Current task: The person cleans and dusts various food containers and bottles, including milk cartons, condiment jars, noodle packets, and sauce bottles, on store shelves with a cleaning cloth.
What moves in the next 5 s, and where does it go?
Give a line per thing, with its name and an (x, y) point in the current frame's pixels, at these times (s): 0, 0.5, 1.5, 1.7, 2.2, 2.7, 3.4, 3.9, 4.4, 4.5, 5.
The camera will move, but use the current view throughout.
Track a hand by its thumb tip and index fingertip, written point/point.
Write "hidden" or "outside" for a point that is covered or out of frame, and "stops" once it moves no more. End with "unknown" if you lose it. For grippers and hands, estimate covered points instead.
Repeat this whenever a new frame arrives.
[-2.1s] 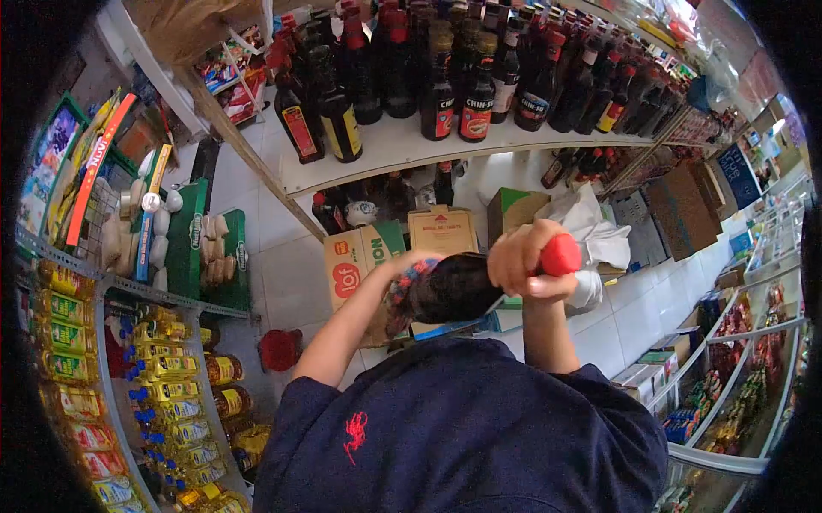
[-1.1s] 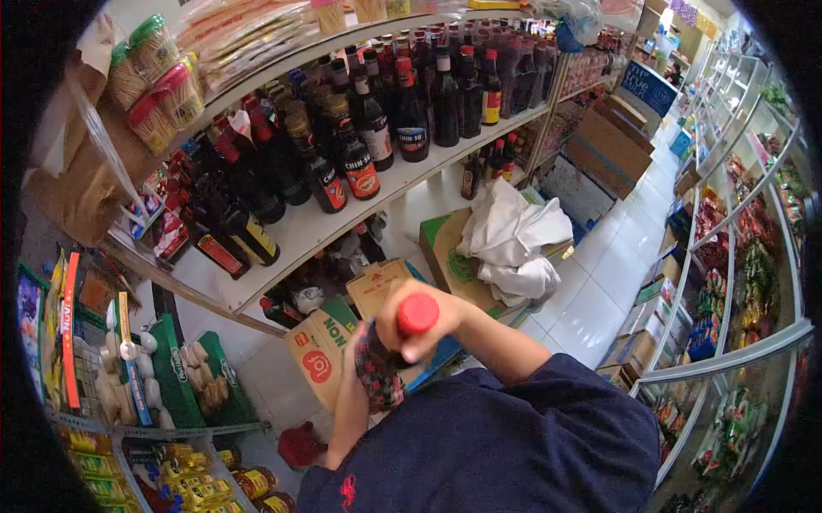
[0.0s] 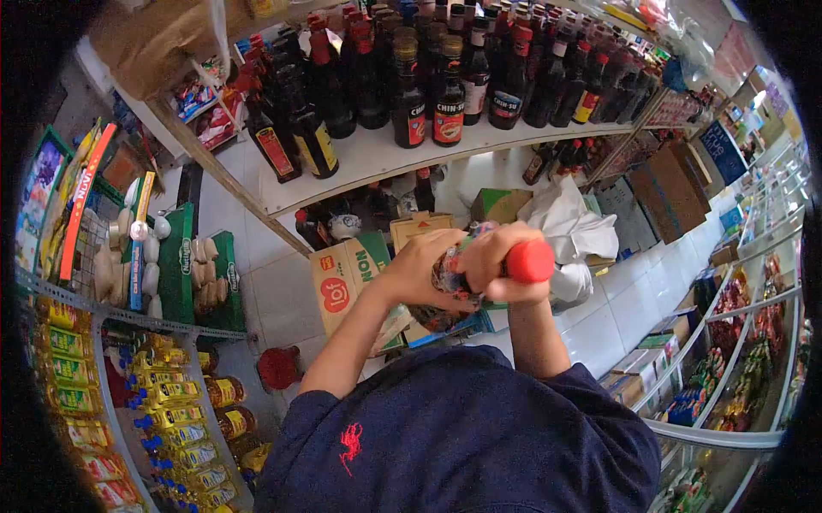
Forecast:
dark sauce bottle with red cap: (485, 265) (473, 260) (472, 266) (475, 251) (386, 143) (354, 122) (357, 117) stops
multicolored patterned cleaning cloth: (452, 269) (422, 251) (464, 263) (394, 301) (329, 386) (332, 414) (334, 379) (330, 362) (353, 363) (359, 364) (380, 354)
Chin-Su sauce bottle with gold cap: (410, 103) (410, 103) (410, 103) (410, 103) (410, 103) (410, 103) (410, 103) (410, 103) (407, 107) (406, 107) (428, 126)
left hand: (463, 305)/(461, 235) (451, 294)/(425, 227) (438, 284)/(471, 256) (386, 308)/(399, 286) (324, 398)/(316, 373) (334, 428)/(317, 409) (332, 393)/(315, 375) (328, 366)/(315, 361) (353, 365)/(345, 369) (360, 367)/(352, 372) (382, 364)/(368, 357)
right hand: (486, 295)/(496, 277) (510, 285)/(519, 267) (455, 254)/(449, 222) (461, 217)/(467, 212) (365, 79)/(373, 83) (330, 63)/(336, 67) (327, 64)/(334, 64) (372, 81)/(388, 51) (386, 70)/(404, 54) (386, 71)/(399, 58) (415, 109)/(419, 89)

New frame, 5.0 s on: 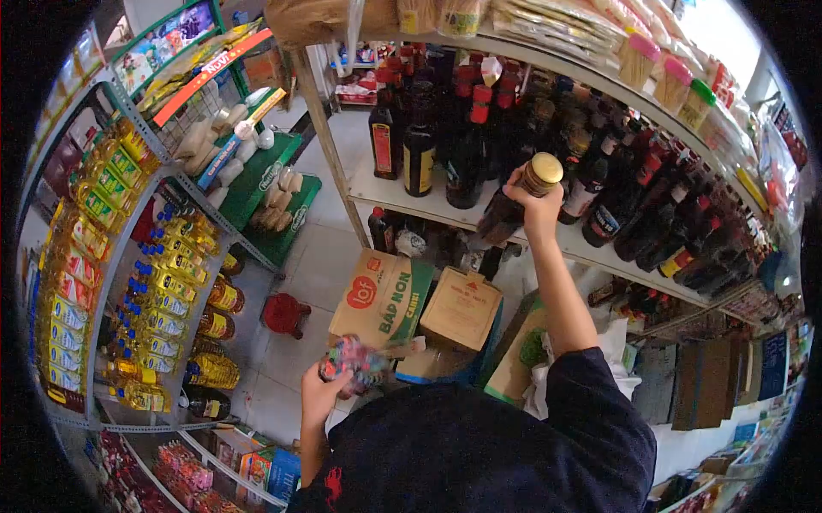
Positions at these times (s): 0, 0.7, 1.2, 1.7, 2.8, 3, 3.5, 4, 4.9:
multicolored patterned cleaning cloth: (353, 364) (429, 265) (368, 283) (429, 304) (443, 331) (443, 331) (392, 304) (457, 292) (445, 324)
Chin-Su sauce bottle with gold cap: (511, 208) (448, 326) (433, 327) (405, 313) (429, 324) (432, 325) (431, 347) (448, 326) (462, 365)
left hand: (348, 373)/(343, 360) (425, 352)/(411, 278) (409, 369)/(421, 303) (374, 331)/(411, 286) (405, 344)/(433, 306) (416, 351)/(434, 311) (395, 345)/(443, 326) (433, 359)/(444, 305) (396, 375)/(447, 352)
right hand: (507, 186)/(521, 169) (413, 348)/(428, 313) (385, 331)/(402, 301) (428, 320)/(439, 293) (435, 327)/(454, 302) (430, 329)/(440, 310) (441, 345)/(450, 270) (447, 297)/(495, 253) (469, 362)/(544, 268)

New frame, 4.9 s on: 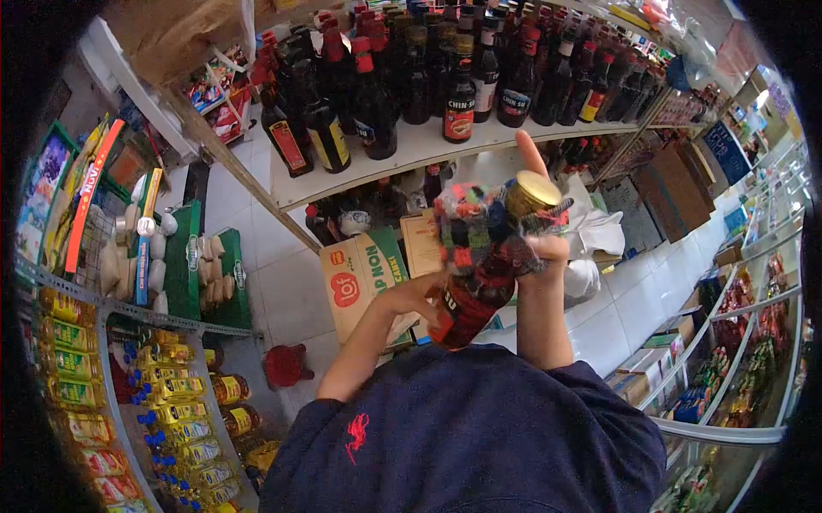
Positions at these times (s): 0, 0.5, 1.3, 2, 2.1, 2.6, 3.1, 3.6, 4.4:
multicolored patterned cleaning cloth: (473, 224) (474, 216) (521, 203) (519, 209) (520, 219) (400, 278) (506, 288) (489, 256) (475, 229)
Chin-Su sauce bottle with gold cap: (485, 276) (477, 247) (480, 260) (487, 219) (478, 214) (457, 219) (486, 236) (428, 255) (446, 281)
left hand: (440, 323)/(462, 277) (475, 305)/(453, 250) (467, 311)/(442, 255) (498, 265)/(470, 224) (493, 256)/(467, 221) (489, 266)/(456, 221) (499, 291)/(463, 211) (391, 224)/(383, 181) (327, 266)/(376, 205)
right hand: (522, 233)/(518, 134) (481, 233)/(548, 170) (540, 187)/(520, 166) (498, 226)/(532, 194) (494, 239)/(522, 204) (491, 262)/(468, 252) (505, 252)/(470, 248) (482, 283)/(476, 240) (431, 258)/(409, 252)

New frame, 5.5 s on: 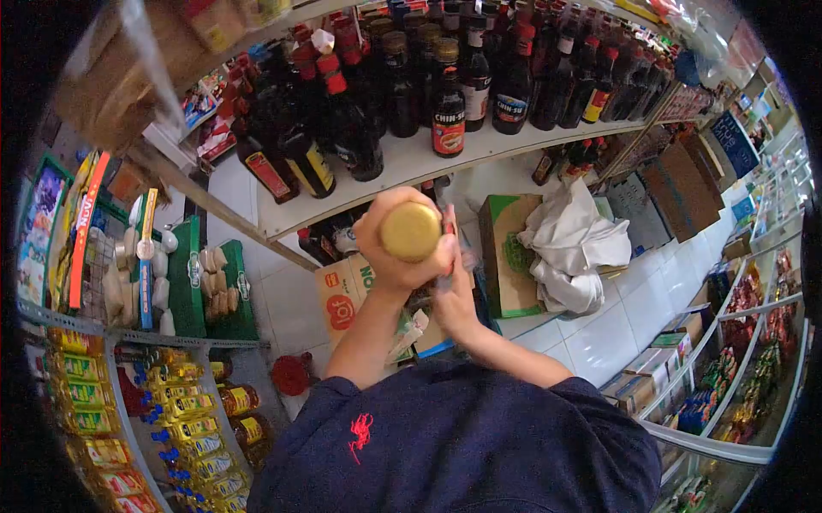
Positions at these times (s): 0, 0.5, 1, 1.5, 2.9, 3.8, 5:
multicolored patterned cleaning cloth: (460, 263) (481, 260) (499, 289) (495, 281) (474, 253) (373, 354) (393, 291)
Chin-Su sauce bottle with gold cap: (411, 244) (406, 133) (407, 117) stops
Chin-Su sauce bottle with gold cap: (447, 112) (447, 112) (447, 112) (447, 112) (447, 112) (448, 110) (436, 323)
left hand: (447, 238)/(424, 198) (415, 100)/(402, 74) (417, 70)/(405, 59) (403, 59)/(395, 56) (468, 284)/(460, 263) (364, 369)/(358, 387) (389, 331)/(385, 325)
right hand: (428, 258)/(431, 227) (493, 291)/(488, 267) (510, 300)/(505, 279) (510, 293)/(505, 274) (478, 266)/(478, 252) (434, 83)/(458, 63) (408, 347)/(389, 322)

